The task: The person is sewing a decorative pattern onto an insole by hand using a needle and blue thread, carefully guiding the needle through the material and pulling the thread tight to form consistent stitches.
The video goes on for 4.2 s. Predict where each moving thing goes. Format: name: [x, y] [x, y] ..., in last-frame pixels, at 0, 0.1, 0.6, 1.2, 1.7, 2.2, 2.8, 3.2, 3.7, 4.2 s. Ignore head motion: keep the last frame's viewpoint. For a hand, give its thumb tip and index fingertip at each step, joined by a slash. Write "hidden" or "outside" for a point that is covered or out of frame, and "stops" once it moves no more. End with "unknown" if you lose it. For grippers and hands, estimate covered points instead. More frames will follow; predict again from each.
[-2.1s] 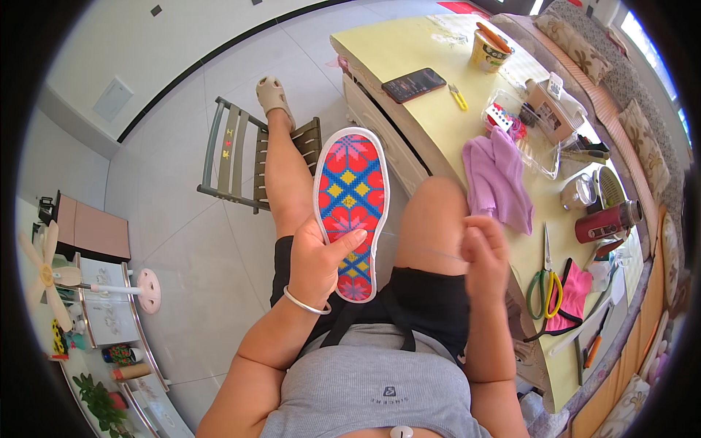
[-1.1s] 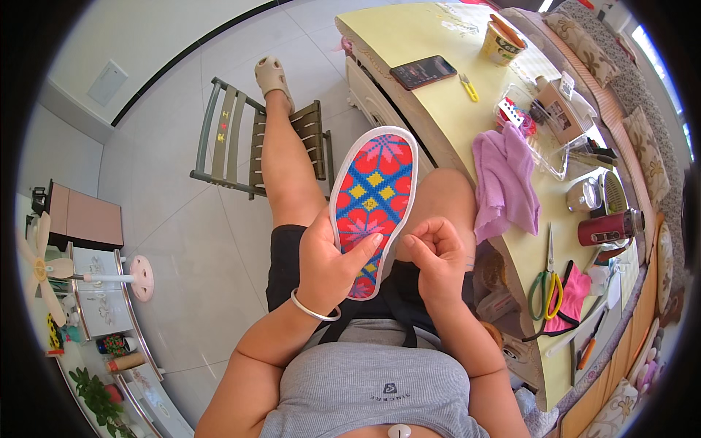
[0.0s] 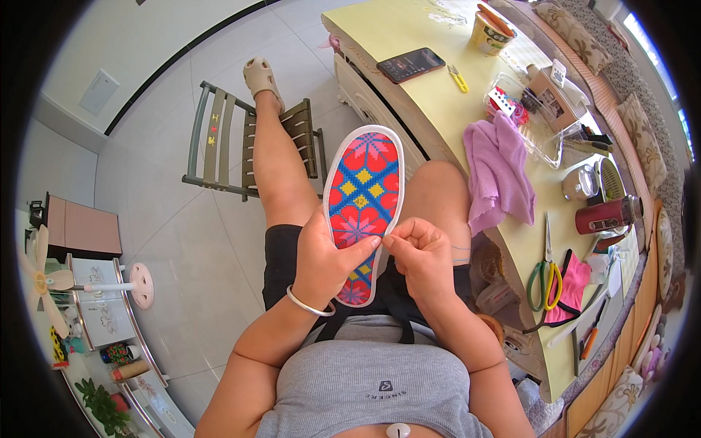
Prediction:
colorful embroidered insole: [360, 211] [361, 212] [353, 224] [324, 228] [324, 229] [326, 228] [380, 229] [378, 230] [341, 235] [341, 236]
needle with blue thread: [383, 238] [384, 239] [381, 237] [333, 255] [333, 256] [334, 259] [373, 262] [395, 263] [345, 261] [347, 266]
left hand: [376, 238]/[361, 203] [378, 238]/[361, 203] [347, 226]/[373, 217] [316, 236]/[353, 224] [311, 235]/[351, 226] [312, 237]/[356, 227] [386, 268]/[379, 219] [379, 262]/[391, 228] [338, 247]/[372, 237] [339, 242]/[373, 238]
right hand: [386, 238]/[390, 240] [386, 238]/[391, 242] [387, 241]/[391, 225] [354, 251]/[354, 248] [353, 255]/[353, 253] [355, 254]/[355, 254] [403, 253]/[398, 254] [400, 266]/[401, 263] [360, 261]/[362, 260] [363, 266]/[365, 265]

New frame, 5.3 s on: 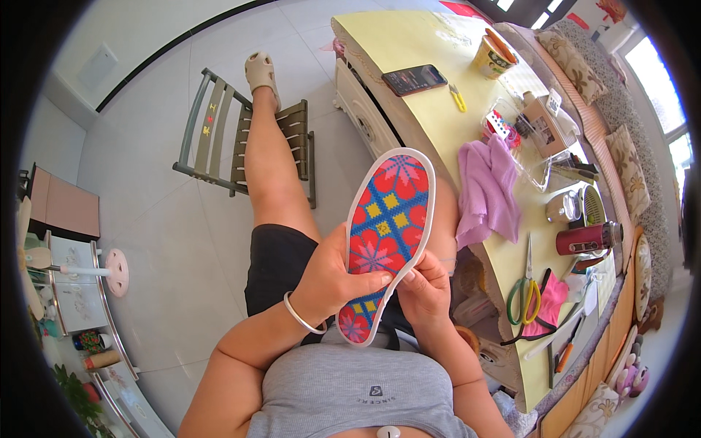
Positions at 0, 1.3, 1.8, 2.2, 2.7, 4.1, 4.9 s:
colorful embroidered insole: [384, 238] [346, 248] [358, 248] [382, 245] [395, 247] [388, 258] [389, 240]
needle with blue thread: hidden [356, 271] [364, 271] [398, 271] hidden hidden hidden
left hand: [389, 277]/[385, 230] [341, 251]/[374, 253] [357, 258]/[383, 252] [383, 272]/[390, 246] [401, 288]/[398, 242] [388, 270]/[403, 267] [400, 277]/[382, 235]
right hand: [408, 267]/[402, 266] [369, 278]/[374, 273] [372, 279]/[378, 272] [401, 275]/[399, 271] [413, 284]/[412, 282] [401, 279]/[401, 277] [409, 270]/[404, 267]

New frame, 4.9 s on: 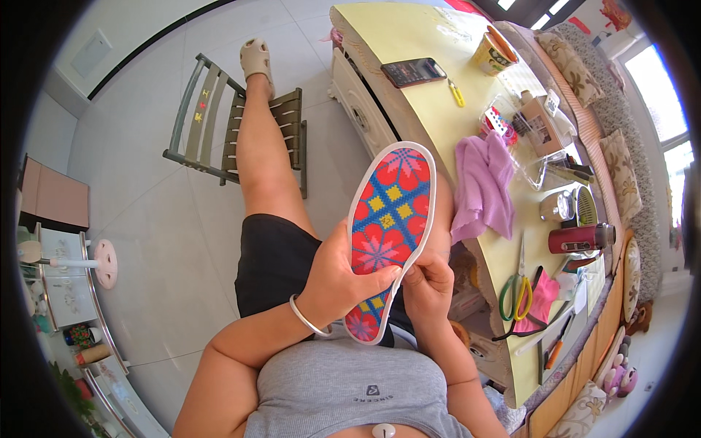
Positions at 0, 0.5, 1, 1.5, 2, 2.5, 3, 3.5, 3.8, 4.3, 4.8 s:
colorful embroidered insole: [387, 233] [390, 230] [388, 231] [382, 232] [387, 232] [374, 246] [353, 251] stops
needle with blue thread: hidden hidden hidden hidden hidden [378, 261] [357, 273] [355, 279] stops
left hand: [398, 272]/[379, 228] [398, 267]/[369, 225] [395, 268]/[370, 226] [393, 267]/[376, 223] [382, 265]/[374, 224] [367, 239]/[395, 238] [351, 242]/[389, 241] [359, 249]/[394, 250] [359, 250]/[394, 250] stops
right hand: [405, 264]/[400, 261] [403, 262]/[398, 253] [403, 261]/[398, 256] [401, 266]/[396, 253] [403, 256]/[397, 244] [385, 271]/[388, 265] [365, 279]/[374, 279] [364, 285]/[373, 287] stops

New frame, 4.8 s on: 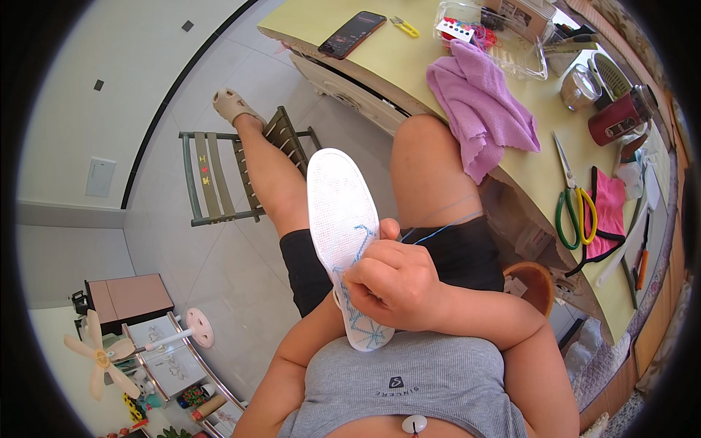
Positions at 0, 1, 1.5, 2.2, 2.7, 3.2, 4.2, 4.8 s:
colorful embroidered insole: [345, 246] [375, 231] [373, 229] [354, 212] [257, 192] [306, 203] [311, 211] [325, 212]
needle with blue thread: [341, 274] [387, 251] [406, 241] [378, 220] [643, 156] [411, 192] [355, 218] [355, 218]
left hand: [355, 238]/[392, 226] [390, 248]/[379, 212] [386, 246]/[377, 210] [373, 231]/[368, 215] [261, 196]/[252, 191] [328, 217]/[319, 202] [337, 228]/[332, 216] [347, 233]/[339, 218]
right hand: [359, 277]/[358, 275] [419, 236]/[406, 227] [410, 229]/[407, 229] [405, 218]/[393, 210] [666, 173]/[663, 172] [421, 198]/[417, 192] [371, 230]/[365, 217] [370, 236]/[364, 222]

